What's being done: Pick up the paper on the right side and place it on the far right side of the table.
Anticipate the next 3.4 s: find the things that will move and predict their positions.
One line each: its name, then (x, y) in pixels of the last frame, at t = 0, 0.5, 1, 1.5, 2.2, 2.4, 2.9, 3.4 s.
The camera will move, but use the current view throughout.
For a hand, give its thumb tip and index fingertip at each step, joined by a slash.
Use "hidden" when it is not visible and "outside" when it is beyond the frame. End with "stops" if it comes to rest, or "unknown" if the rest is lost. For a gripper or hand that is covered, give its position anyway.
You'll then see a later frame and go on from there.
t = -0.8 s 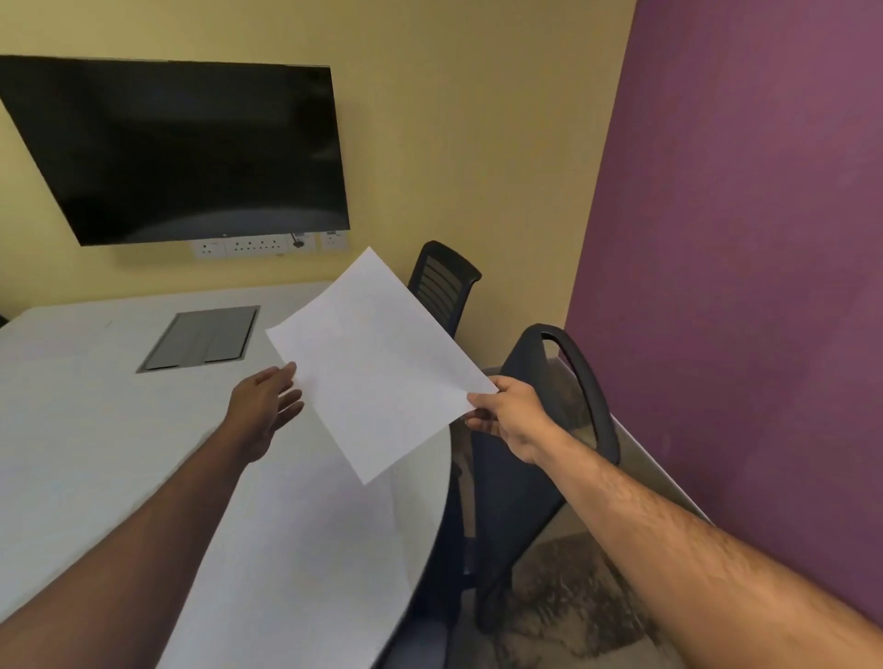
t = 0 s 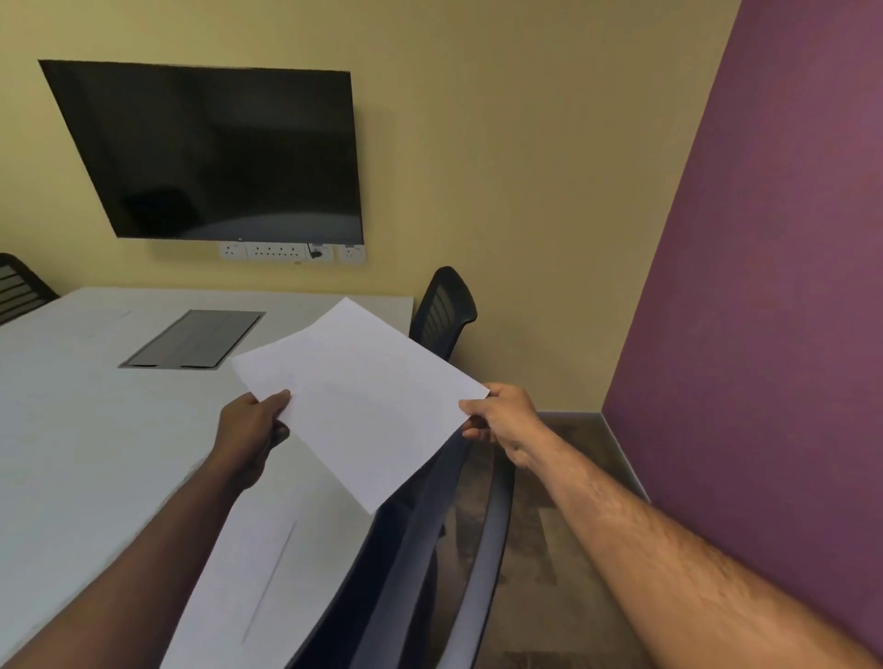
white sheet of paper: (362, 400) (408, 356) (422, 322) (368, 308) (346, 315) (345, 324) (346, 339) (345, 339)
left hand: (287, 392)/(279, 395) (348, 349)/(347, 358) (377, 323)/(377, 330) (334, 320)/(335, 321) (336, 330)/(325, 331) (337, 338)/(319, 340) (341, 352)/(329, 353) (345, 351)/(329, 355)
right hand: (459, 404)/(461, 399) (479, 352)/(476, 352) (473, 313)/(471, 312) (412, 298)/(409, 297) (379, 306)/(376, 306) (376, 316)/(374, 316) (373, 330)/(374, 327) (373, 330)/(374, 323)

